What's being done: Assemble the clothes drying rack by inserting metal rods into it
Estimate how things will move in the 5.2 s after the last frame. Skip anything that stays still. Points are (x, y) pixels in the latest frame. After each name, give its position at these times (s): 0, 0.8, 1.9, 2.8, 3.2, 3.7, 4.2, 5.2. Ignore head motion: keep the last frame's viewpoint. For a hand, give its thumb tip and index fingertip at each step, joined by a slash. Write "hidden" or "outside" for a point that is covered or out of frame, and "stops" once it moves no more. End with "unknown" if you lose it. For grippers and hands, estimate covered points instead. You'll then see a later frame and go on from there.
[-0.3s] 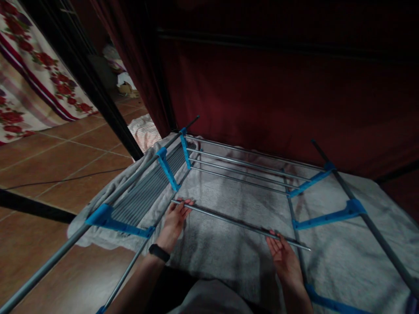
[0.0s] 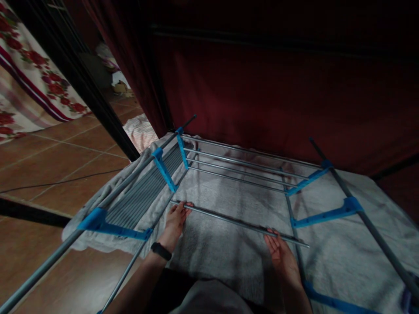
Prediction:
gray metal rod: (236, 222) (230, 222) (236, 222) (236, 218) (232, 216) (226, 215) stops

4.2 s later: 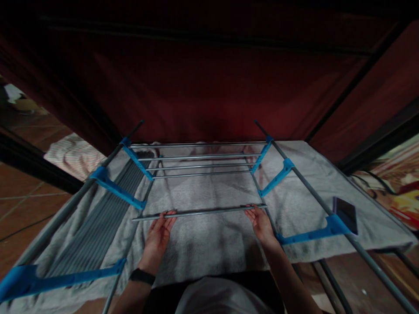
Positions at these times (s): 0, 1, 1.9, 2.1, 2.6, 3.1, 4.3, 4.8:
gray metal rod: (202, 212) (202, 212) (204, 214) (204, 213) (202, 211) (203, 212) (213, 220) (211, 220)
left hand: (164, 215)/(164, 215) (167, 215)/(164, 215) (168, 215)/(167, 216) (168, 215)/(167, 216) (166, 215)/(165, 215) (166, 216)/(167, 216) (139, 222)/(136, 222) (129, 222)/(129, 222)
right hand: (253, 204)/(254, 207) (254, 203)/(255, 208) (254, 206)/(255, 207) (254, 207)/(255, 207) (252, 203)/(254, 205) (252, 205)/(255, 206) (263, 215)/(265, 214) (268, 218)/(270, 215)

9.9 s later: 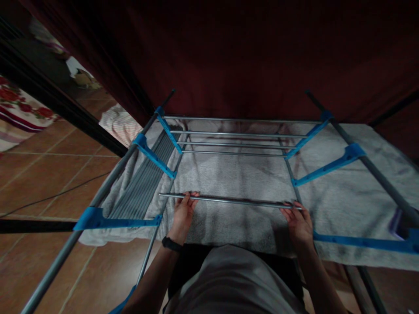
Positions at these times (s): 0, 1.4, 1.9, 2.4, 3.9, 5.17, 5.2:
gray metal rod: (229, 201) (230, 201) (230, 201) (230, 201) (241, 199) (225, 189) (225, 189)
left hand: (190, 193)/(187, 195) (190, 193)/(188, 194) (190, 193)/(188, 194) (190, 194)/(189, 194) (170, 190)/(170, 188) (190, 170)/(189, 167) (192, 170)/(191, 168)
right hand: (294, 208)/(296, 205) (293, 207)/(295, 204) (294, 207)/(297, 204) (296, 205)/(298, 210) (313, 204)/(323, 202) (289, 217)/(289, 212) (288, 217)/(288, 211)

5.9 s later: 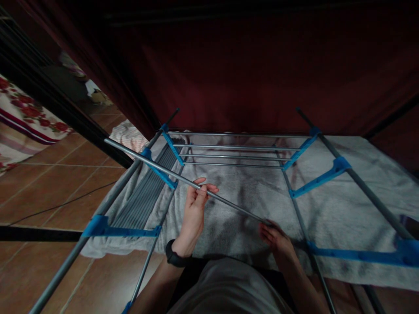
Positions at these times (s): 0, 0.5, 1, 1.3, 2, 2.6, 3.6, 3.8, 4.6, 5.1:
gray metal rod: (204, 189) (190, 175) (204, 160) (218, 141) (233, 180) (229, 199) (231, 213) (235, 212) (239, 210) (239, 209)
left hand: (206, 186)/(204, 182) (219, 194)/(216, 190) (226, 203)/(225, 199) (216, 202)/(216, 198) (205, 209)/(208, 206) (200, 213)/(207, 207) (197, 217)/(209, 214) (198, 214)/(204, 212) (183, 202)/(178, 198) (181, 200)/(177, 199)
right hand: (268, 226)/(268, 222) (238, 235)/(238, 234) (231, 238)/(228, 234) (237, 233)/(235, 233) (249, 225)/(246, 225) (255, 221)/(253, 220) (284, 214)/(283, 215) (287, 214)/(285, 215) (290, 216)/(290, 216) (290, 215)/(289, 215)

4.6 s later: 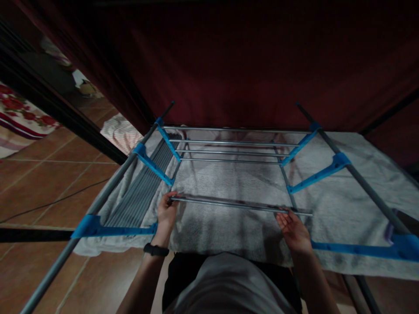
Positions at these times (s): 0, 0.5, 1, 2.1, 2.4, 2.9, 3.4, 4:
right hand: (288, 211)/(287, 211) (288, 211)/(286, 211) (287, 212)/(285, 212) (284, 212)/(284, 214) (285, 212)/(284, 213) (283, 212)/(284, 215) (283, 225)/(281, 222) (212, 267)/(210, 253)

